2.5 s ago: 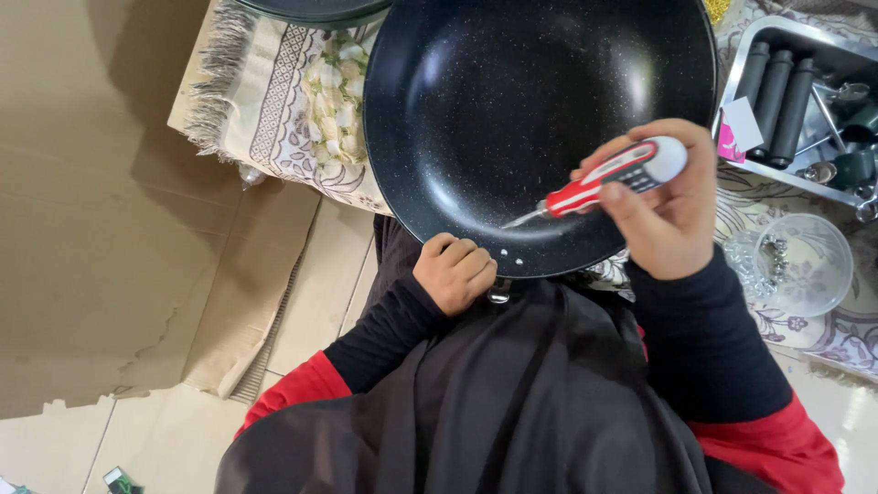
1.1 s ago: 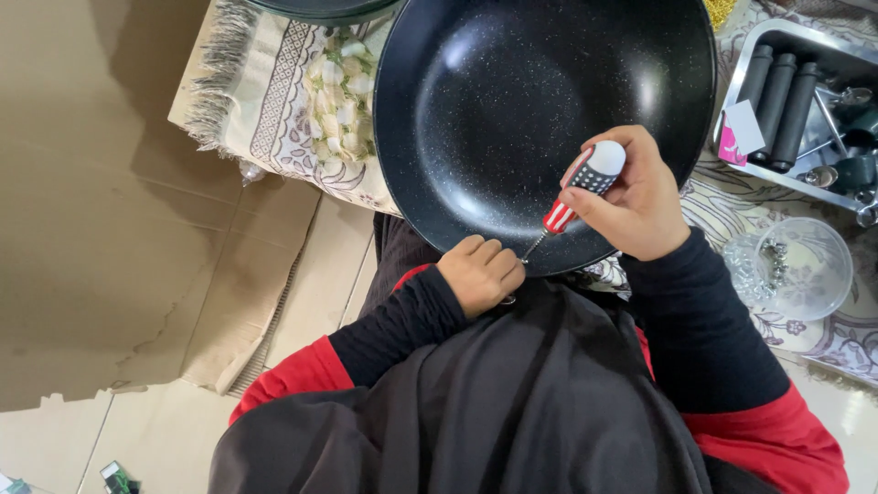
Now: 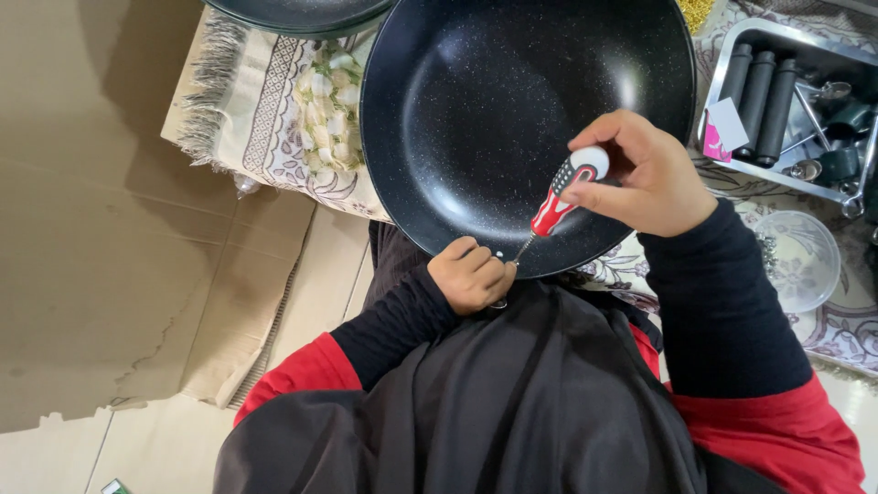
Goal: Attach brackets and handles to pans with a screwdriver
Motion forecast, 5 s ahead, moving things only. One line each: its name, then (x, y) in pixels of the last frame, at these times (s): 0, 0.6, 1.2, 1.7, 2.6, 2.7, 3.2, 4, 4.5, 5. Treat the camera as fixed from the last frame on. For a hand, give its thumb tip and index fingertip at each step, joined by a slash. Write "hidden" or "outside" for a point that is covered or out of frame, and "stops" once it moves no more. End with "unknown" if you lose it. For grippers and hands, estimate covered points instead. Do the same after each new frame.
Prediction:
red and white flag-pattern screwdriver: (560, 200) (550, 199) (551, 209) (544, 211) stops
right hand: (568, 192)/(576, 148) (575, 182)/(537, 140) (569, 201)/(548, 160) (562, 192)/(537, 157) (545, 207)/(546, 171) (552, 195)/(534, 165) (556, 217)/(555, 173) (558, 205)/(538, 166) (541, 218)/(534, 172) (547, 207)/(535, 167)

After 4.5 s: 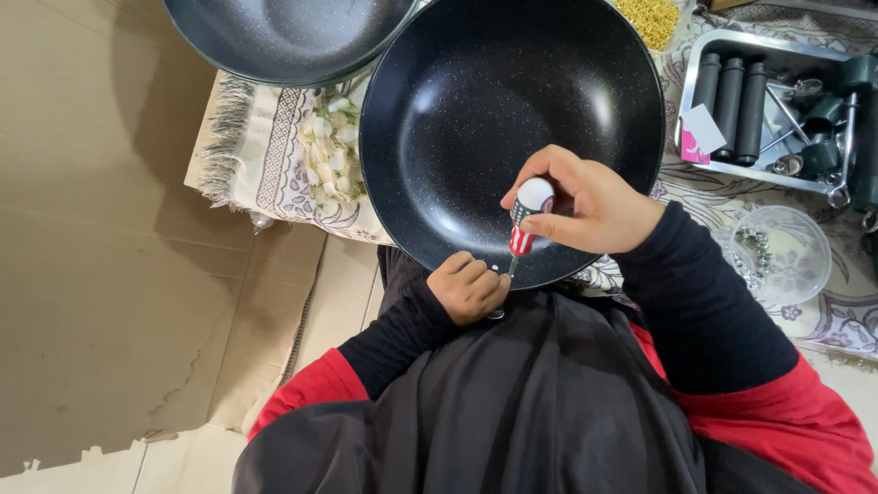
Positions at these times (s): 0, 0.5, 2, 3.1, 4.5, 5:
red and white flag-pattern screwdriver: (524, 225) (524, 220) (524, 225) (518, 219) (535, 209) (526, 208)
left hand: (508, 280)/(502, 280) (506, 281)/(502, 279) (507, 278)/(502, 279) (509, 277)/(502, 280) (491, 280)/(503, 268) (502, 298)/(503, 267)
right hand: (522, 224)/(512, 182) (527, 214)/(512, 177) (521, 223)/(522, 179) (534, 199)/(504, 174) (538, 189)/(526, 157) (540, 196)/(519, 161)

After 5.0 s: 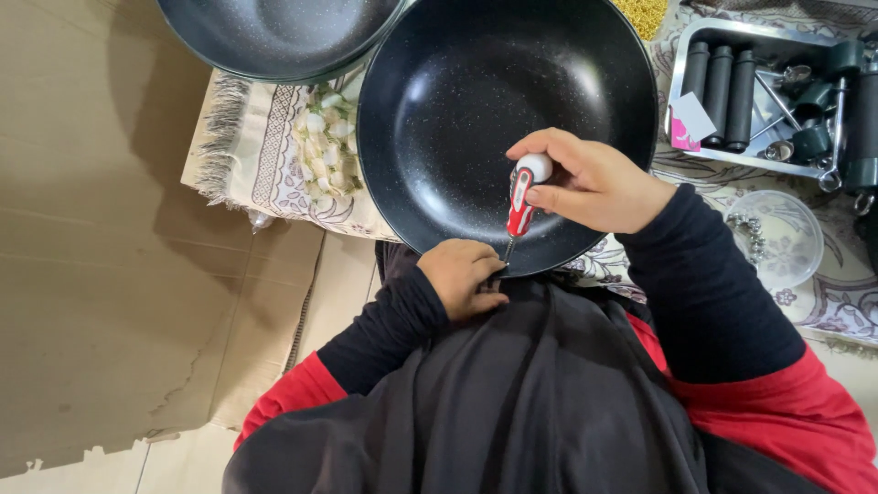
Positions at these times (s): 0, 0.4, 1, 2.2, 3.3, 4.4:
red and white flag-pattern screwdriver: (521, 204) (524, 205) (532, 197) (666, 219) (745, 136) (753, 143)
black speckled wok with metal bracket: (506, 125) (514, 128) (504, 129) (491, 143) (467, 152) (475, 170)
left hand: (501, 295)/(502, 265) (498, 279)/(489, 268) (502, 277)/(490, 271) (508, 280)/(490, 277) (681, 203)/(699, 159) (457, 300)/(451, 286)
right hand: (535, 192)/(514, 158) (526, 201)/(525, 160) (538, 191)/(533, 149) (708, 229)/(734, 193) (746, 179)/(759, 151) (601, 205)/(626, 166)

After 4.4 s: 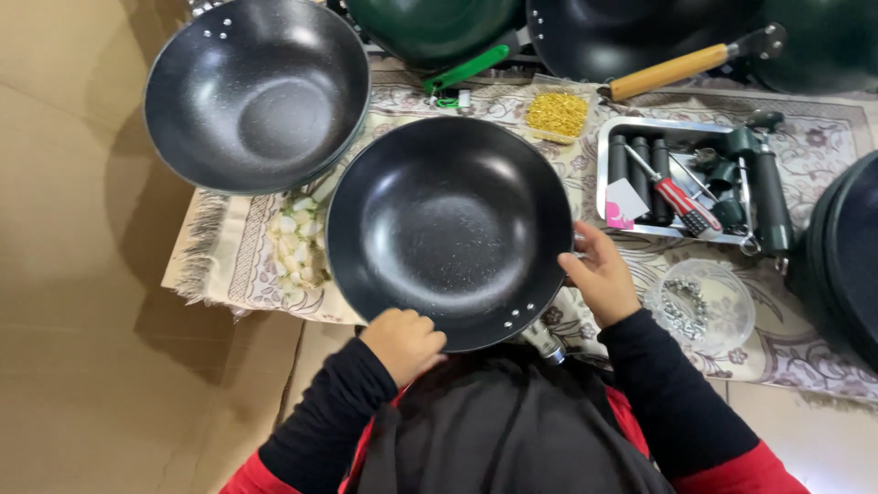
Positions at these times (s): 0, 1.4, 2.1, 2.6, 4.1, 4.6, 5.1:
red and white flag-pattern screwdriver: (678, 198) (673, 198) (743, 191) (788, 201) (676, 202) (675, 193) (674, 202)
black speckled wok with metal bracket: (450, 233) (426, 243) (425, 240) (428, 239) (430, 241) (435, 237) (436, 233)
left hand: (440, 353)/(435, 341) (555, 326)/(571, 292) (549, 328)/(576, 285) (552, 330)/(575, 286) (547, 336)/(574, 294) stops
right hand: (562, 257)/(579, 222) (665, 244)/(674, 217) (742, 230)/(755, 199) (795, 238)/(803, 210) (695, 199)/(706, 196) (636, 208)/(651, 198) (773, 184)/(757, 176)

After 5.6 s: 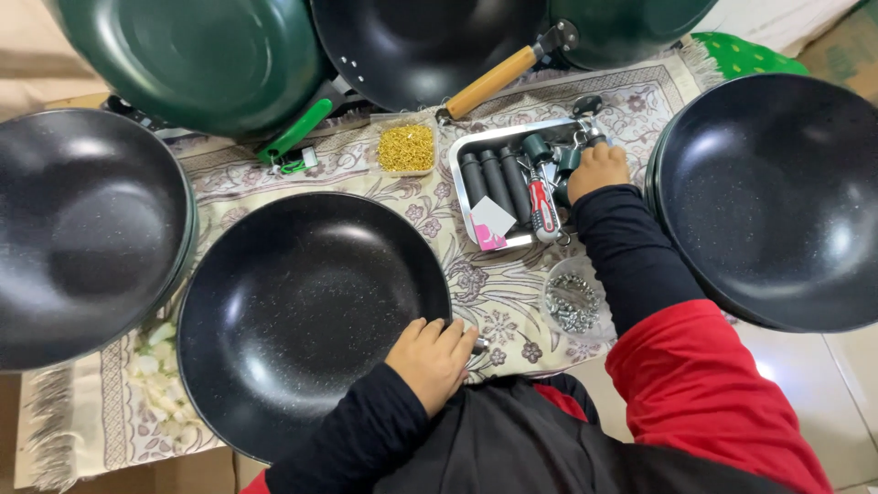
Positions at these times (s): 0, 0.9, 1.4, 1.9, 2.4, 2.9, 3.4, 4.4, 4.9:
black speckled wok with metal bracket: (314, 327) (300, 354) (272, 385) stops
loose silver metal handle bracket: hidden (584, 160) (547, 267) (453, 394) (454, 390) (461, 368) (470, 348) (471, 331) (483, 349)
left hand: (467, 370)/(474, 328) (470, 357)/(476, 323) (469, 366)/(467, 321) (452, 403)/(462, 375) (458, 393)/(466, 381) (454, 384)/(470, 352) (458, 381)/(471, 345) (450, 366)/(456, 330) (469, 387)/(460, 348)
right hand: (582, 175)/(582, 172) (618, 148)/(623, 143) (591, 262)/(581, 268) (472, 391)/(464, 385) (469, 373)/(459, 363) (477, 341)/(474, 334) (528, 289)/(524, 254) (493, 325)/(492, 319) (509, 350)/(513, 341)

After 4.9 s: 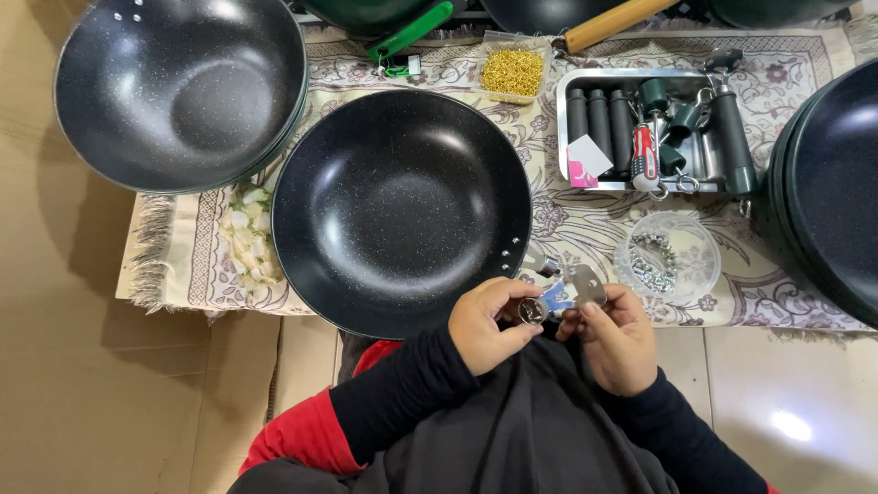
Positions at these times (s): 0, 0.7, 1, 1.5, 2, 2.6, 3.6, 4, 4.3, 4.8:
black speckled wok with metal bracket: (401, 214) (401, 214) (401, 214) (401, 214) (398, 212) (390, 215) (385, 210) (368, 215) stops
loose silver metal handle bracket: (560, 296) (549, 341) (549, 333) (577, 295) (576, 289) (574, 276) (564, 292) (564, 294) (604, 266) (585, 159)
left hand: (540, 328)/(539, 288) (554, 358)/(553, 321) (553, 353)/(551, 319) (547, 307)/(550, 288) (550, 254)/(541, 259) (531, 276)/(537, 254) (493, 323)/(503, 276) (514, 367)/(521, 342) (527, 365)/(532, 346) (510, 338)/(510, 309)
right hand: (586, 305)/(591, 297) (549, 356)/(552, 320) (550, 350)/(558, 316) (571, 310)/(585, 279) (568, 300)/(583, 272) (565, 288)/(577, 260) (556, 305)/(565, 275) (556, 306)/(566, 278) (587, 283)/(605, 250) (577, 171)/(584, 143)

